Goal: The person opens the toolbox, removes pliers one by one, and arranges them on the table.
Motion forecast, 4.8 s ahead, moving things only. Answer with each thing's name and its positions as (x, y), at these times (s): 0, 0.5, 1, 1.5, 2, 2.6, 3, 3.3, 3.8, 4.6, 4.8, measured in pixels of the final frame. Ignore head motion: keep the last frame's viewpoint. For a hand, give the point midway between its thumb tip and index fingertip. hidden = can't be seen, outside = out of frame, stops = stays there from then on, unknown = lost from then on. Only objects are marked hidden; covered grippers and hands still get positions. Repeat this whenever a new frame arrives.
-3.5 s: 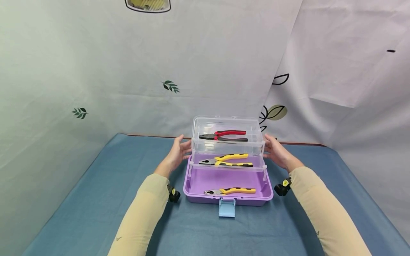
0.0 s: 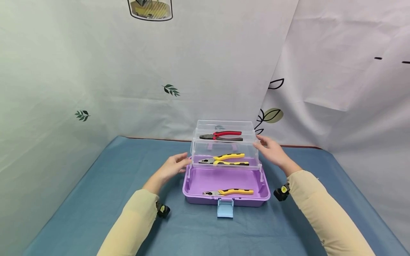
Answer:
left hand: (186, 158) (186, 170) stops
right hand: (254, 139) (253, 138) (249, 138) (237, 140) (235, 139) (234, 139) (234, 140) (231, 137) (226, 137) (222, 140) (222, 138)

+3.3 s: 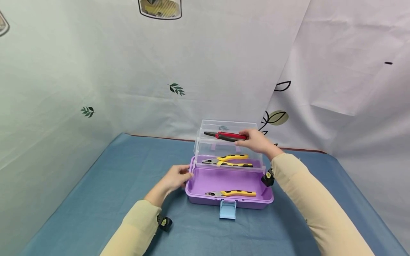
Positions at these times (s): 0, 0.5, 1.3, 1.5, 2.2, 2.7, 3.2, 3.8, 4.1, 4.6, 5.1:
red and black pliers: (226, 136) (225, 136) (224, 136) (224, 135) (231, 133) (240, 135) (248, 137) (254, 140) (255, 141) (259, 143) (264, 146)
right hand: (235, 138) (231, 137) (226, 141) (226, 139) (234, 135) (243, 138) (252, 140) (258, 142) (259, 145) (264, 147) (269, 150)

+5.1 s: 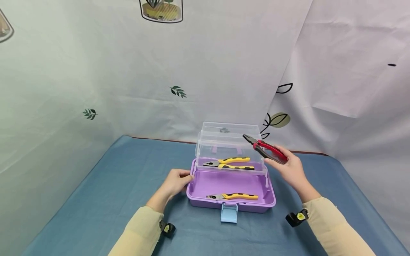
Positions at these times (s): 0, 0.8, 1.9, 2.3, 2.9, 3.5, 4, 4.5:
red and black pliers: (265, 148) (271, 152) (281, 159) (286, 160) (291, 166) (295, 169) (297, 171) (298, 174)
right hand: (270, 152) (276, 157) (287, 164) (292, 166) (297, 172) (300, 176) (303, 178) (304, 180)

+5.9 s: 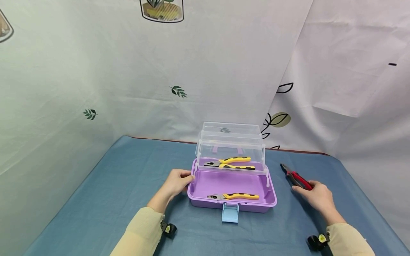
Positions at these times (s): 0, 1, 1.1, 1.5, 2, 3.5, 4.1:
red and black pliers: (297, 178) (294, 179) (295, 179) (294, 179) (294, 180) (295, 188) (295, 188)
right hand: (302, 186) (297, 193) (296, 194) (295, 196) (294, 196) (289, 176) (282, 173)

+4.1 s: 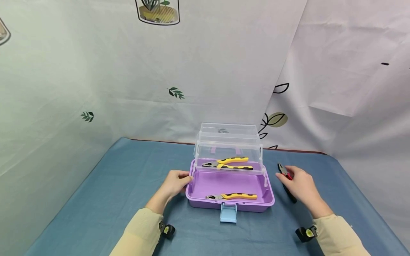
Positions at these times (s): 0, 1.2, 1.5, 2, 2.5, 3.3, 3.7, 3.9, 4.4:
right hand: (280, 172) (271, 167) (267, 166) (260, 164) (254, 164) (246, 162) (242, 163) stops

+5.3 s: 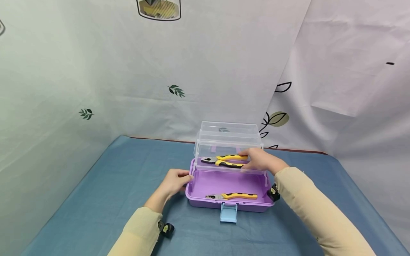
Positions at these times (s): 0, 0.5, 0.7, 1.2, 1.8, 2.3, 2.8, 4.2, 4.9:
yellow and black pliers: (226, 161) (227, 160) (228, 160) (228, 161) (230, 161) (231, 160) (234, 162) (244, 161) (251, 162)
right hand: (237, 163) (238, 161) (238, 162) (238, 164) (236, 163) (237, 163) (241, 164) (252, 167) (258, 169)

